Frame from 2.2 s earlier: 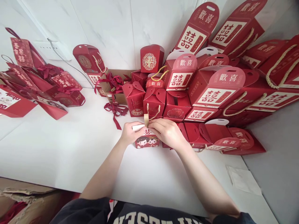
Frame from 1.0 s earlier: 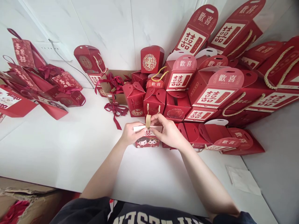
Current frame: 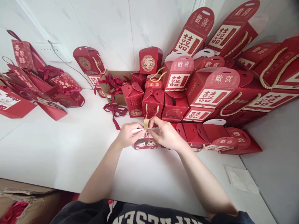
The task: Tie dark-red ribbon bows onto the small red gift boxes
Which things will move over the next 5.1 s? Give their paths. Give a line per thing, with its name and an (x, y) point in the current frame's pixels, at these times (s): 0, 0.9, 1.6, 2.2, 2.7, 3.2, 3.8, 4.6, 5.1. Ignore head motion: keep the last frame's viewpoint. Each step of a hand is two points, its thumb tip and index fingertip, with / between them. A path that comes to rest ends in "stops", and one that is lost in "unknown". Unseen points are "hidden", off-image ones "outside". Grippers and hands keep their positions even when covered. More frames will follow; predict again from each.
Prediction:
red and white gift box with cartoon couple: (145, 140) (146, 140) (147, 138) (139, 132) (105, 131) (83, 120) (56, 106) stops
dark-red satin ribbon: (114, 118) (114, 118) (114, 118) (114, 118) (114, 118) (114, 118) (114, 118) (109, 113) (95, 109)
left hand: (145, 131)/(144, 133) (147, 130)/(147, 130) (148, 130)/(146, 131) (138, 146)/(139, 135) (99, 142)/(98, 139) unknown
right hand: (151, 131)/(152, 130) (149, 127)/(147, 127) (153, 122)/(149, 125) (240, 146)/(232, 147) (226, 149)/(221, 150) (220, 136)/(215, 136) (241, 115)/(234, 117) (200, 124)/(196, 125) (196, 126)/(195, 124)

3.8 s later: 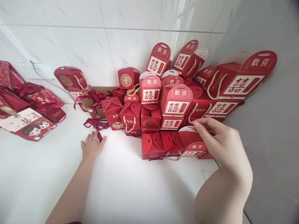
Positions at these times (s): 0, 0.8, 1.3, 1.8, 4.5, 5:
dark-red satin ribbon: (98, 129) (90, 129) (73, 126) (93, 121) (208, 184) (170, 169)
left hand: (105, 136)/(96, 131) (92, 131)/(93, 132) (70, 131)/(63, 129) (94, 117)/(89, 116) (105, 121)/(105, 118) (160, 146)/(159, 143)
right hand: (195, 125)/(193, 126) (169, 134)/(168, 135) (168, 136)/(169, 135) (159, 140)/(156, 141) (219, 125)/(210, 128) (157, 130)/(158, 135)

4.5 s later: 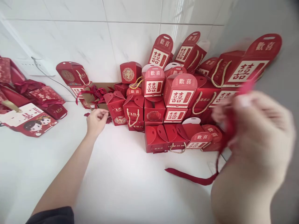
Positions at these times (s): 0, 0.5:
dark-red satin ribbon: (219, 161) (177, 152)
left hand: (107, 114)/(107, 112) (166, 131)/(165, 129)
right hand: (229, 97)/(219, 103) (163, 112)/(163, 119)

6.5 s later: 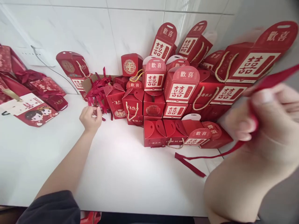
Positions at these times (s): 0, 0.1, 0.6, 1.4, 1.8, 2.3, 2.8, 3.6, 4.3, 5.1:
dark-red satin ribbon: (229, 151) (208, 153) (172, 156) (162, 139) (160, 158) (169, 156) (170, 167) (170, 166) (172, 166) (163, 162)
small red gift box with petal flaps and red cord handle: (155, 133) (155, 133) (155, 133) (155, 133) (155, 133) (155, 135) (141, 148) stops
left hand: (100, 107)/(100, 113) (113, 104)/(112, 112) (150, 136)/(150, 137) (116, 109)/(112, 121) (140, 121)/(131, 135) (155, 137)/(156, 123) (139, 147)/(146, 137) (144, 146)/(147, 139) (146, 142)/(147, 143) (140, 140)/(145, 139)
right hand: (236, 95)/(237, 102) (201, 105)/(203, 112) (154, 139)/(155, 133) unknown

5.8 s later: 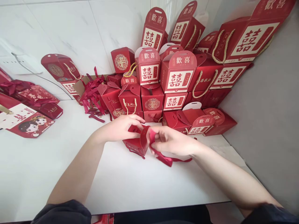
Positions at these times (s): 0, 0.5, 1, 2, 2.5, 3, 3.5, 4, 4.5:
dark-red satin ribbon: (167, 161) (167, 159) (166, 159) (156, 162) (154, 156) (152, 149) (153, 148) (153, 147) (153, 143)
left hand: (142, 135)/(145, 133) (142, 135)/(144, 134) (142, 135)/(145, 133) (135, 118)/(136, 118) (136, 126)/(140, 125) (132, 124)/(136, 122) (134, 124)/(137, 125) (130, 123)/(128, 127) unknown
right hand: (152, 148)/(151, 145) (152, 138)/(156, 143) (153, 136)/(155, 140) (149, 137)/(145, 138) (157, 112)/(157, 107) (139, 127)/(137, 117) (139, 128)/(136, 119) (139, 129)/(136, 120) (151, 124)/(150, 125)

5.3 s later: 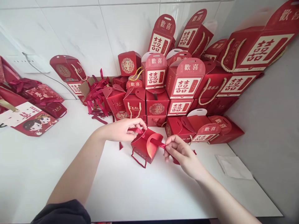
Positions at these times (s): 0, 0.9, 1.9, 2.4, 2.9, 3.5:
dark-red satin ribbon: (156, 142) (153, 138) (150, 136) (150, 137) (149, 136) (160, 135)
left hand: (135, 137)/(145, 132) (142, 132)/(140, 137) (136, 131)/(126, 136) (129, 136)/(122, 140) (120, 132)/(112, 138) (125, 110)/(125, 94)
right hand: (167, 145)/(167, 147) (158, 139)/(157, 143) (173, 130)/(173, 138) (170, 145)/(167, 137) (186, 129)/(183, 130) (198, 90)/(199, 99)

